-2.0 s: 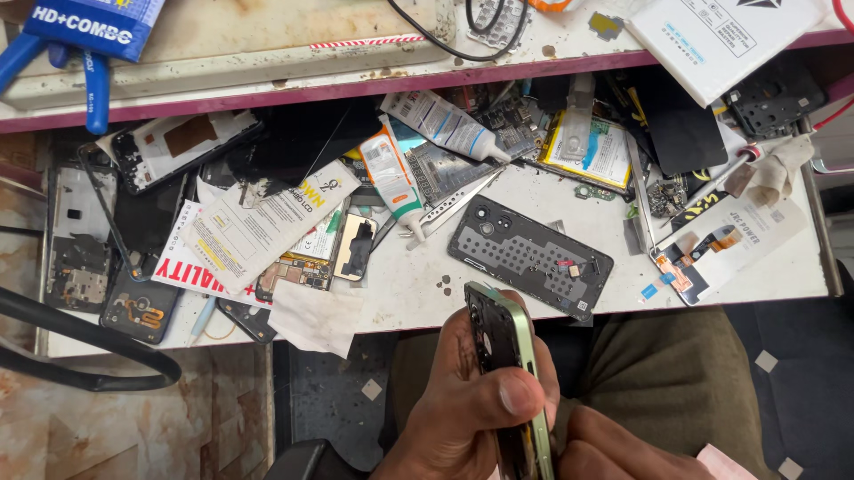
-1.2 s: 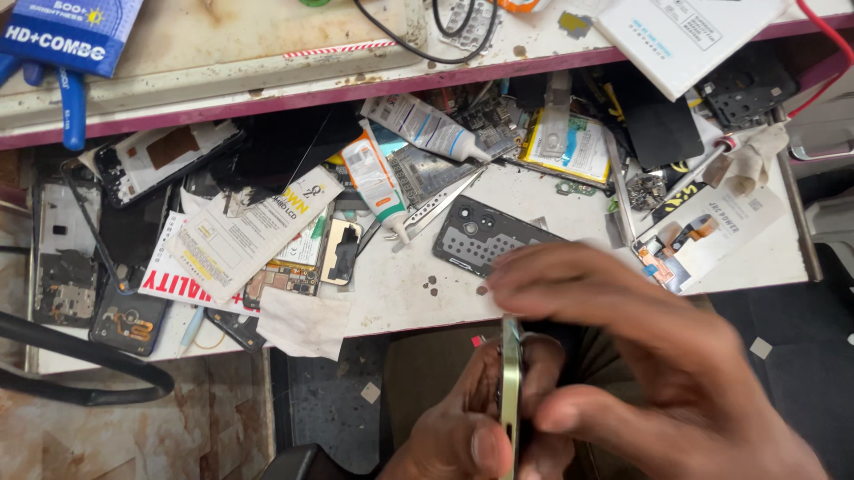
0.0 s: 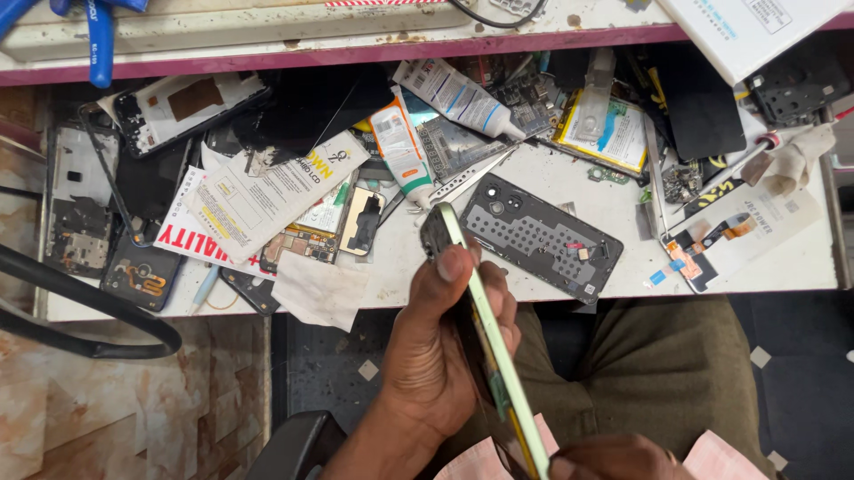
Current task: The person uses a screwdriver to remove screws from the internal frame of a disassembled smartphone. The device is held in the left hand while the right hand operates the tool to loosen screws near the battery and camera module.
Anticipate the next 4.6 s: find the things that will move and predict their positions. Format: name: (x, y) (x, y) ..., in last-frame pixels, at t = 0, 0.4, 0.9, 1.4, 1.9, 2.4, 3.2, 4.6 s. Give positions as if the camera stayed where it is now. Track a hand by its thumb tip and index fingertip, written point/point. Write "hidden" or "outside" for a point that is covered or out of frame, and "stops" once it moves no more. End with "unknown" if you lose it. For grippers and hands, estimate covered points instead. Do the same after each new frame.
green smartphone with exposed battery: (486, 344) (515, 320) (498, 313) (428, 290) (444, 288) (456, 289) (587, 353) (458, 304)
silver screwdriver with red cap: (734, 167) (734, 167) (734, 167) (734, 167) (734, 167) (734, 167) (824, 160) (675, 190)
left hand: (449, 249)/(479, 270) (429, 239)/(541, 241) (398, 239)/(518, 232) (325, 212)/(432, 204) (352, 211)/(449, 207) (367, 214)/(461, 204) (648, 382)/(566, 270) (378, 204)/(467, 211)
right hand: (566, 452)/(563, 431) (604, 400)/(591, 368) (624, 362)/(621, 343) (801, 251)/(814, 246) (704, 217)/(711, 200) (825, 157)/(831, 145) (848, 162)/outside (648, 207)/(691, 181)

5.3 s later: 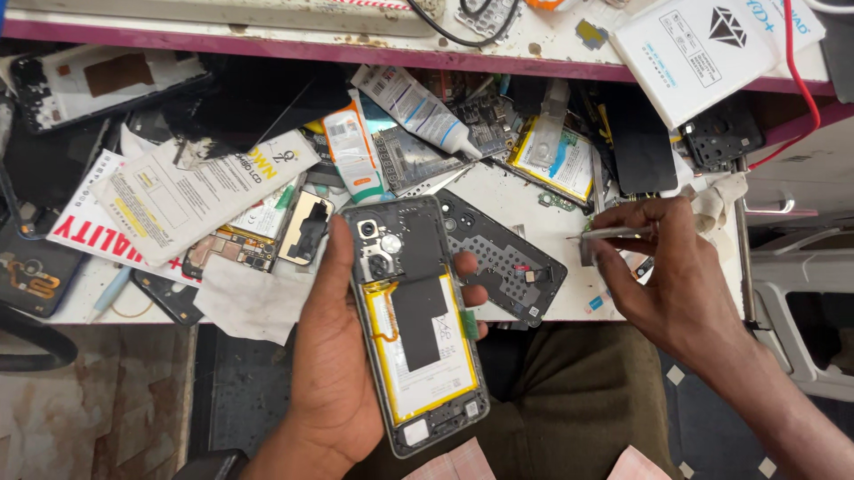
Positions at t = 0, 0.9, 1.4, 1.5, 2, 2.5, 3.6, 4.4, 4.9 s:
green smartphone with exposed battery: (415, 325) (401, 322) (405, 328) (406, 327) (411, 332) (453, 348) (474, 362) (471, 353) (495, 319)
silver screwdriver with red cap: (617, 233) (628, 232) (592, 315) (584, 317) (638, 295) (647, 396) (587, 434) (579, 419) (646, 390)
left hand: (327, 225)/(438, 235) (304, 227)/(417, 235) (316, 230)/(422, 236) (316, 230)/(422, 236) (321, 232)/(427, 242) (361, 253)/(470, 258) (386, 268)/(507, 280) (392, 266)/(505, 282) (505, 418)/(513, 278)
right hand: (602, 249)/(639, 220) (616, 240)/(656, 190) (580, 324)/(611, 304) (573, 326)/(601, 303) (629, 293)/(662, 274) (647, 384)/(687, 344) (587, 421)/(633, 389) (575, 410)/(614, 388) (632, 381)/(682, 354)

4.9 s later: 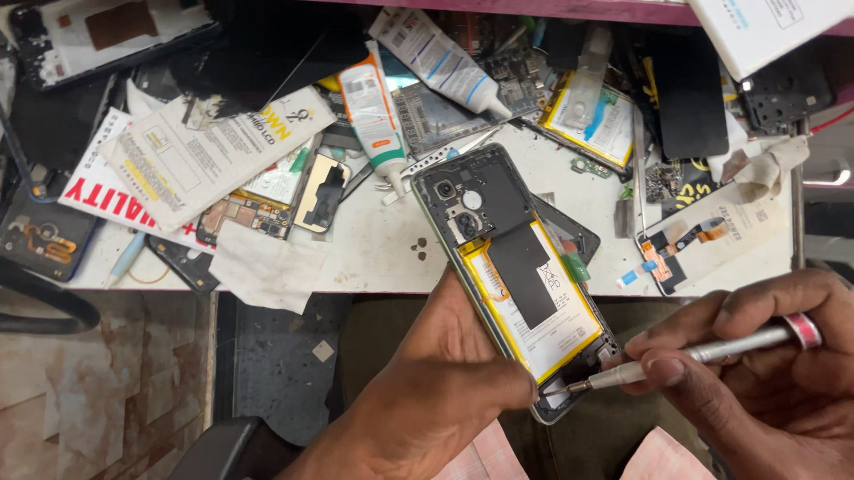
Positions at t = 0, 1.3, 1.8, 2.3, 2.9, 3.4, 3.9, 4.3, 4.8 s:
green smartphone with exposed battery: (518, 280) (534, 283) (528, 285) (517, 287) (524, 289) (533, 293) (537, 297) (536, 296) (526, 292)
silver screwdriver with red cap: (687, 357) (720, 374) (723, 388) (669, 443) (683, 443) (727, 426) (729, 436) (729, 436) (704, 444)
left hand: (528, 383)/(538, 238) (570, 387)/(546, 239) (540, 383)/(537, 241) (549, 352)/(531, 245) (546, 353)/(538, 250) (550, 408)/(548, 247) (554, 405)/(551, 255) (554, 401)/(551, 254) (548, 385)/(542, 251)
right hand: (664, 349)/(724, 322) (691, 363)/(761, 317) (686, 383)/(754, 339) (641, 437)/(700, 450) (653, 439)/(629, 390) (678, 407)/(679, 378) (677, 425)/(671, 382) (680, 448)/(690, 385) (657, 458)/(674, 371)

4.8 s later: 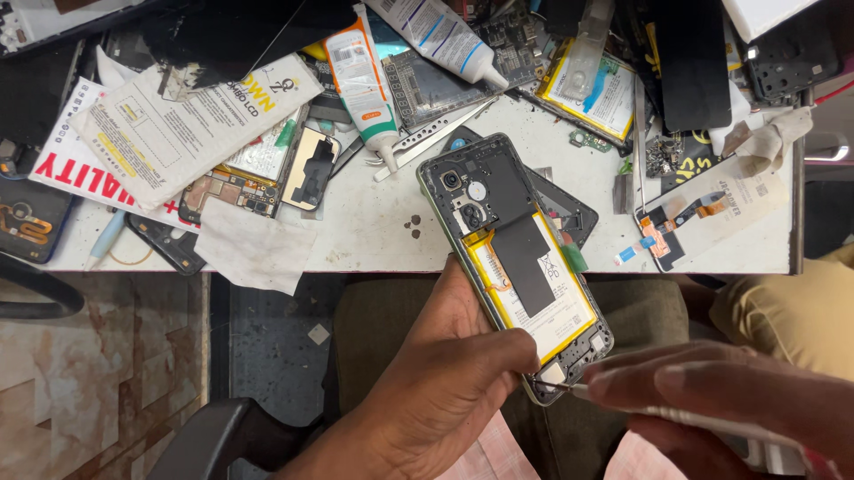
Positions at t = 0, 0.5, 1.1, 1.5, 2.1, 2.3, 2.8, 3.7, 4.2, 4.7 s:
green smartphone with exposed battery: (515, 268) (517, 269) (509, 267) (474, 244) (435, 214) (436, 219) (438, 226) (484, 246) stops
silver screwdriver with red cap: (694, 419) (682, 419) (665, 390) (729, 323) (609, 252) (608, 249) (633, 242) (647, 300) stops
left hand: (536, 363)/(532, 226) (538, 360)/(533, 230) (530, 354)/(530, 226) (492, 298)/(499, 210) (356, 174)/(465, 164) (359, 181)/(463, 170) (363, 180)/(465, 177) (400, 193)/(523, 205) (397, 193)/(520, 202) (396, 191)/(521, 197)
right hand: (646, 434)/(665, 346) (620, 422)/(659, 349) (619, 402)/(633, 338) (644, 339)/(629, 310) (592, 266)/(619, 239) (589, 261)/(616, 231) (608, 254)/(638, 221) (633, 307)/(665, 267) stops

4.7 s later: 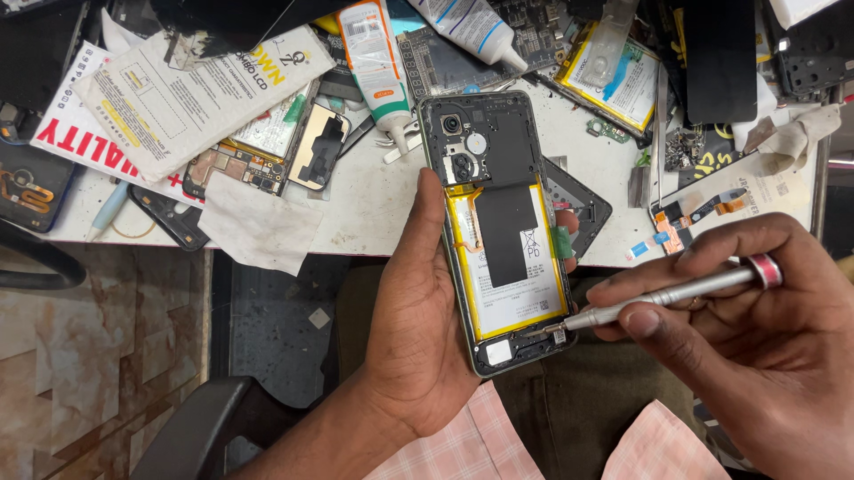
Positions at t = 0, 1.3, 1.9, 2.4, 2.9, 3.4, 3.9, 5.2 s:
green smartphone with exposed battery: (496, 233) (492, 228) (490, 228) (487, 228) (487, 241) (474, 256) (463, 255) (455, 242)
silver screwdriver with red cap: (664, 296) (674, 309) (674, 308) (680, 335) (655, 376) (609, 382) (601, 373) (617, 211)
left hand: (412, 175)/(542, 187) (405, 173)/(534, 179) (404, 174)/(530, 178) (409, 177)/(526, 182) (417, 188)/(528, 206) (406, 206)/(508, 215) (389, 208)/(487, 203) (383, 191)/(483, 185)
right hand: (654, 302)/(687, 266) (658, 316)/(699, 271) (654, 313)/(695, 271) (640, 336)/(702, 284) (620, 395)/(644, 314) (579, 396)/(619, 331) (602, 383)/(645, 348) (605, 217)/(639, 206)

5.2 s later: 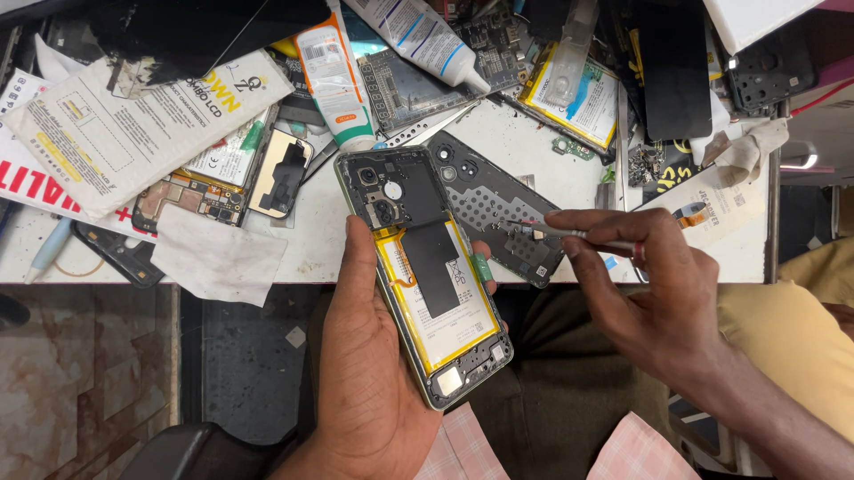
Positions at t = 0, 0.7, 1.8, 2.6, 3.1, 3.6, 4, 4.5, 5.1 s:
green smartphone with exposed battery: (423, 277) (435, 267) (436, 272) (454, 287) (449, 306) (418, 290) (406, 280) (408, 281) (408, 274)
silver screwdriver with red cap: (587, 236) (663, 326) (630, 352) (614, 409) (598, 409) (621, 362) (577, 270) (566, 266) (655, 299)
left hand: (344, 228)/(449, 216) (348, 216)/(466, 216) (352, 224)/(465, 221) (382, 241)/(487, 250) (378, 259)/(465, 250) (347, 252)/(433, 235) (323, 239)/(421, 219) (325, 237)/(426, 222) (327, 229)/(429, 221)
right hand: (576, 241)/(607, 231) (660, 325)/(695, 291) (609, 346)/(645, 321) (564, 440)/(606, 358) (554, 420)/(599, 363) (566, 362)/(610, 347) (554, 267)/(560, 262) (550, 265)/(559, 262) (634, 299)/(662, 299)

